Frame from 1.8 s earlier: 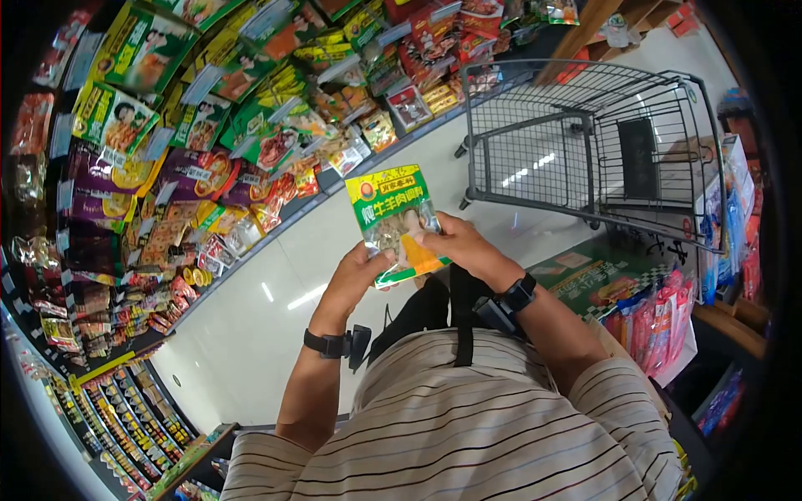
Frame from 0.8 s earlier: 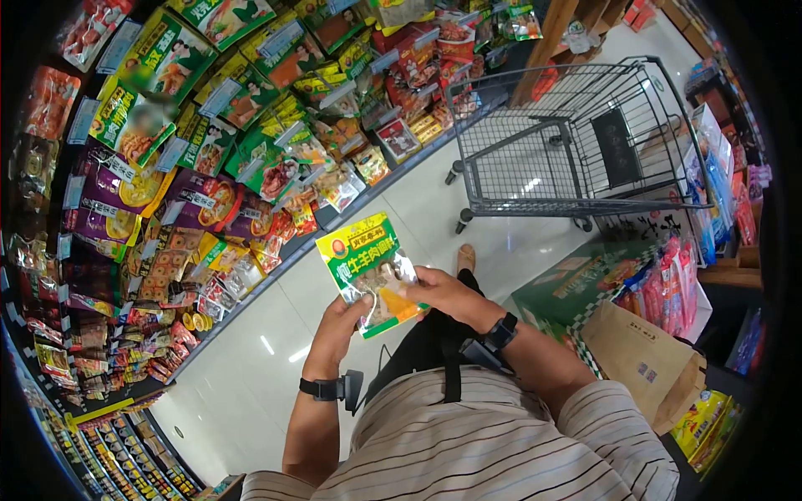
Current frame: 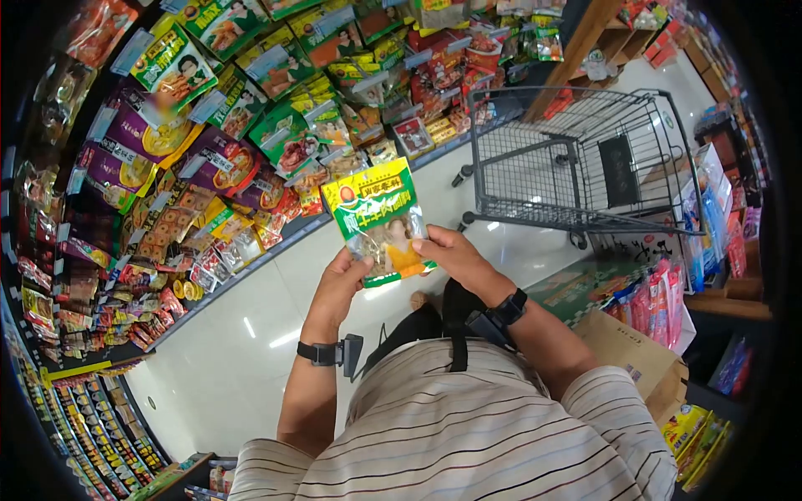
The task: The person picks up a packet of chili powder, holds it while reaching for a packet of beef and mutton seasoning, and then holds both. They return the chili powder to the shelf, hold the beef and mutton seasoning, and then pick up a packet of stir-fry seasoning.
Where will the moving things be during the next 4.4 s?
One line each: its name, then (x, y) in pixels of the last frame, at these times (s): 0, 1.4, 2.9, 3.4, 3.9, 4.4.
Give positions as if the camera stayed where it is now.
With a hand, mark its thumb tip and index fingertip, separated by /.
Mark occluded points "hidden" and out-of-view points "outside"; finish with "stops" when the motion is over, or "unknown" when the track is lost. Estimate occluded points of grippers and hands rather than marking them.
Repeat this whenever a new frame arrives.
green and yellow beef and mutton seasoning packet: (378, 223) (380, 187) (362, 192) (359, 201) (352, 206) (348, 212)
left hand: (370, 259)/(373, 244) (295, 335)/(284, 328) (323, 262)/(334, 250) (336, 264)/(347, 256) (330, 269)/(340, 262) (324, 272)/(333, 265)
right hand: (414, 243)/(409, 246) (419, 212)/(407, 207) (407, 222)/(402, 218) (403, 232)/(394, 230) (399, 240)/(386, 229) (391, 250)/(379, 228)

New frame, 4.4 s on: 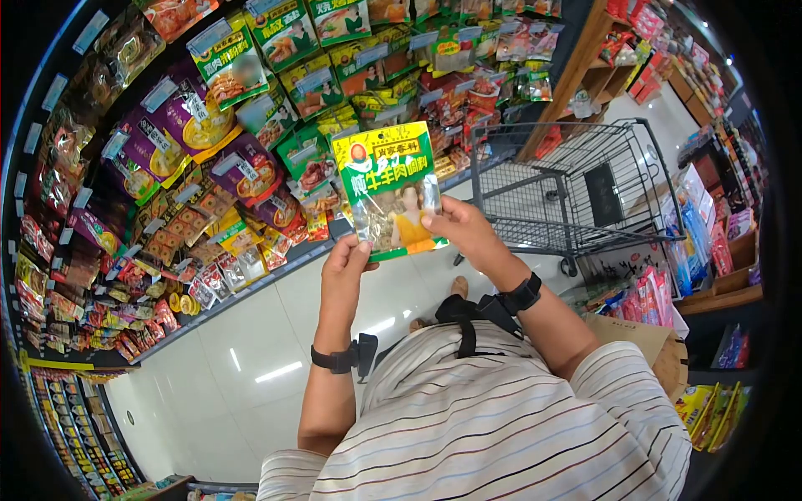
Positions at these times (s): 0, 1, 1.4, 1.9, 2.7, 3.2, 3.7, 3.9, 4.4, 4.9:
green and yellow beef and mutton seasoning packet: (391, 192) (381, 202) (369, 195) (354, 172) (393, 139) (423, 122) (439, 100) (436, 101) (413, 112) (437, 115)
left hand: (365, 243)/(371, 240) (372, 251)/(376, 236) (363, 243)/(364, 226) (354, 220)/(355, 210) (391, 176)/(390, 170) (415, 154)/(413, 150) (431, 127)/(431, 126) (427, 128)/(428, 129) (408, 141)/(408, 147) (429, 139)/(431, 147)
right hand: (426, 219)/(414, 207) (423, 230)/(413, 221) (455, 206)/(445, 206) (500, 217)/(500, 216) (499, 199)/(495, 205) (454, 145)/(438, 145) (462, 117)/(451, 117) (456, 119)/(446, 120) (435, 125)/(426, 127) (455, 129)/(445, 130)

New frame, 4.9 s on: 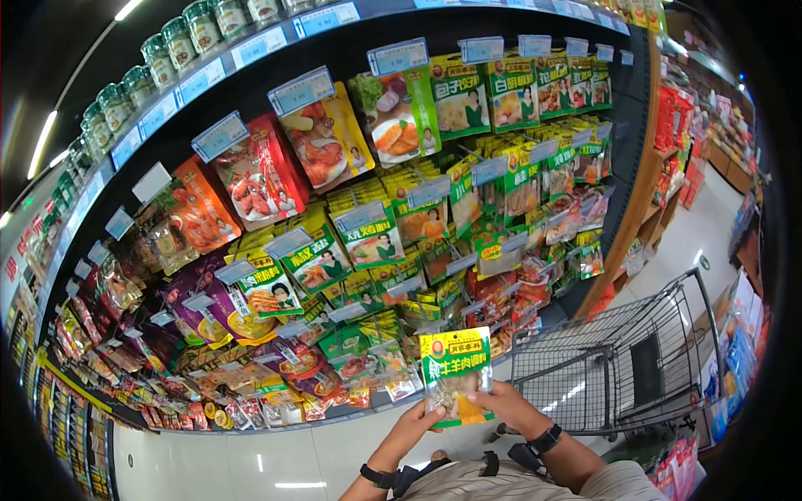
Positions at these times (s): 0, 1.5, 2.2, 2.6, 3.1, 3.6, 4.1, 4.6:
green and yellow beef and mutton seasoning packet: (457, 376) (430, 428) (373, 459) outside outside (291, 486) (289, 472) (291, 468)
left hand: (442, 407)/(448, 404) (438, 459)/(445, 455) (386, 474)/(386, 477) outside outside (301, 500)/(309, 499) (303, 490)/(310, 487) (305, 488)/(312, 484)
right hand: (471, 396)/(464, 389) (471, 439)/(469, 444) (515, 431)/(518, 424) (521, 445)/(527, 429) (510, 454)/(520, 434) (505, 458)/(514, 437) stops

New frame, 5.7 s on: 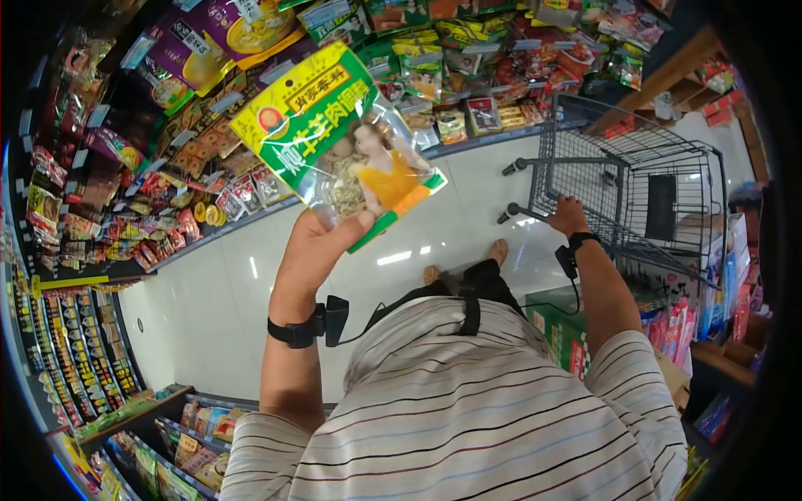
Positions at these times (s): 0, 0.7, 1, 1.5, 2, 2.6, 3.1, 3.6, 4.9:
green and yellow beef and mutton seasoning packet: (341, 140) (346, 140) (348, 143) (371, 157) (423, 175) (501, 182) (516, 180) (436, 117) (442, 113)
gray wire shopping cart: (633, 185) (631, 185) (631, 185) (643, 186) (646, 179) (645, 160) (629, 153) (613, 150) (617, 150)
left hand: (366, 216)/(373, 201) (378, 223)/(383, 203) (376, 226)/(383, 202) (376, 225)/(386, 201) (426, 222)/(428, 216) (506, 210)/(498, 212) (515, 200)/(508, 202) (447, 129)/(443, 129) (453, 124)/(451, 127)
right hand: (550, 219)/(564, 198) (550, 219)/(563, 197) (551, 218)/(564, 196) (549, 215)/(565, 199) (545, 204)/(560, 201) (542, 191)/(553, 193) (539, 191)/(551, 191) (542, 186)/(552, 192) (547, 178)/(561, 187)

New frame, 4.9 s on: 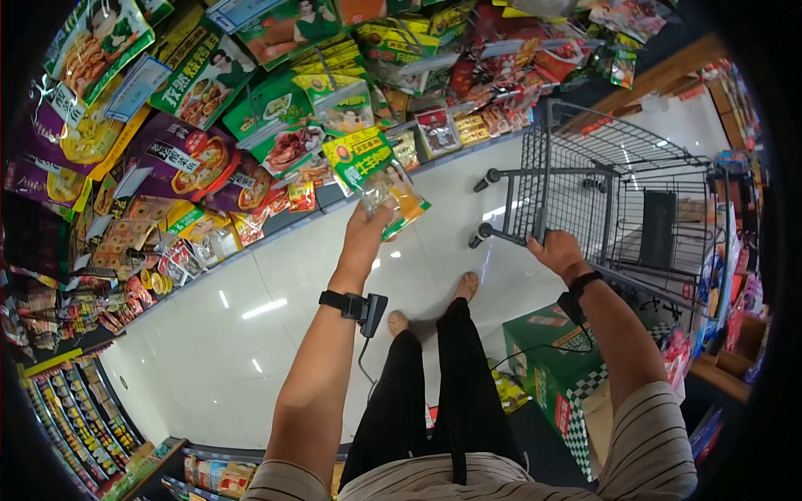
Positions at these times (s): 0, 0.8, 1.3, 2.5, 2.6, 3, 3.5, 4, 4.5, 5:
green and yellow beef and mutton seasoning packet: (375, 180) (378, 182) (373, 202) (345, 138) (347, 128) (343, 116) stops
left hand: (391, 201)/(391, 198) (389, 210)/(393, 206) (372, 233)/(376, 224) (325, 140)/(325, 144) (322, 133)/(324, 135) (316, 99)/(314, 107) (324, 86)/(317, 106) (307, 118)/(304, 121) (343, 107)/(340, 102) (351, 130)/(345, 123)
right hand: (529, 240)/(547, 244) (531, 232)/(545, 235) (531, 241)/(547, 230) (365, 133)/(360, 133) (367, 128)/(361, 127) (365, 117)/(359, 116) (360, 103)/(357, 104) (364, 104)/(375, 112) (386, 145)/(391, 147) (563, 197)/(568, 188)

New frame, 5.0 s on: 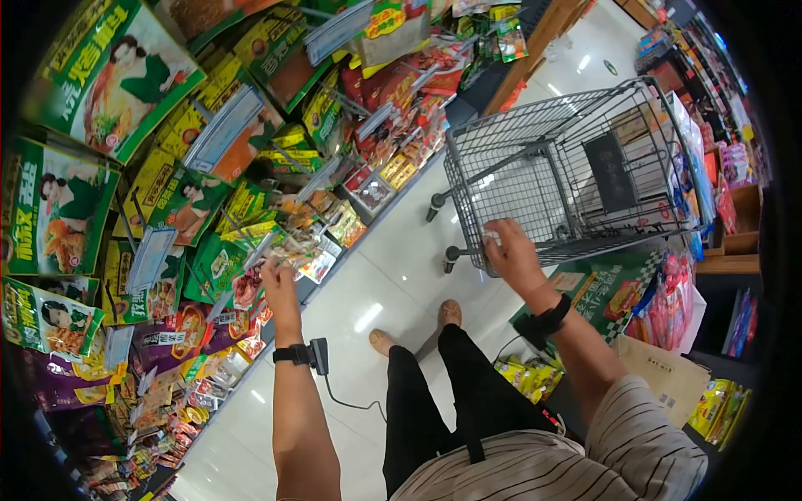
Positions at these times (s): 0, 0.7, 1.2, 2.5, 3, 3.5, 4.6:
gray wire shopping cart: (570, 178) (568, 176) (571, 186) hidden hidden hidden (498, 221)
left hand: (285, 265)/(278, 257) (493, 195)/(477, 172) (513, 209)/(498, 205) unknown
right hand: (488, 240)/(490, 228) (565, 228)/(568, 233) (570, 229)/(574, 240) unknown

